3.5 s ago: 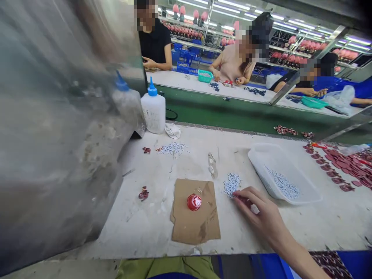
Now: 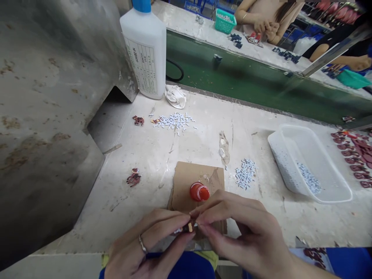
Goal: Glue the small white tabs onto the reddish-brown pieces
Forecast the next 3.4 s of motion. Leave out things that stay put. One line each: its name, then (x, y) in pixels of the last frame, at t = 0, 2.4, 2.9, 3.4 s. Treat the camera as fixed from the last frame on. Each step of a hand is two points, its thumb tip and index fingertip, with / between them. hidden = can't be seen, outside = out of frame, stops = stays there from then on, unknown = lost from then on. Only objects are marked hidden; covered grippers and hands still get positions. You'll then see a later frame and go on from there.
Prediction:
small white tab: hidden (223, 179) (208, 195) (211, 221)
right hand: (203, 225)/(198, 233) (228, 180)/(225, 181) (218, 195)/(210, 199) (217, 220)/(214, 228)

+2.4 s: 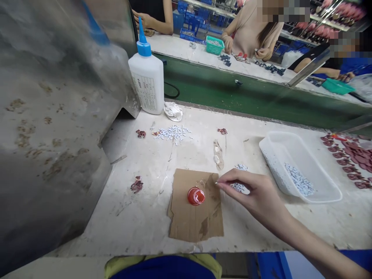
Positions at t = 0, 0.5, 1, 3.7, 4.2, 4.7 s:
reddish-brown piece: hidden hidden (189, 239) (232, 135) stops
small white tab: (216, 183) (202, 197) (203, 219) hidden hidden hidden
right hand: (220, 184)/(218, 185) (212, 197)/(204, 200) (209, 218)/(205, 223) (235, 175)/(232, 175) (226, 171)/(219, 168) (220, 175)/(218, 176)

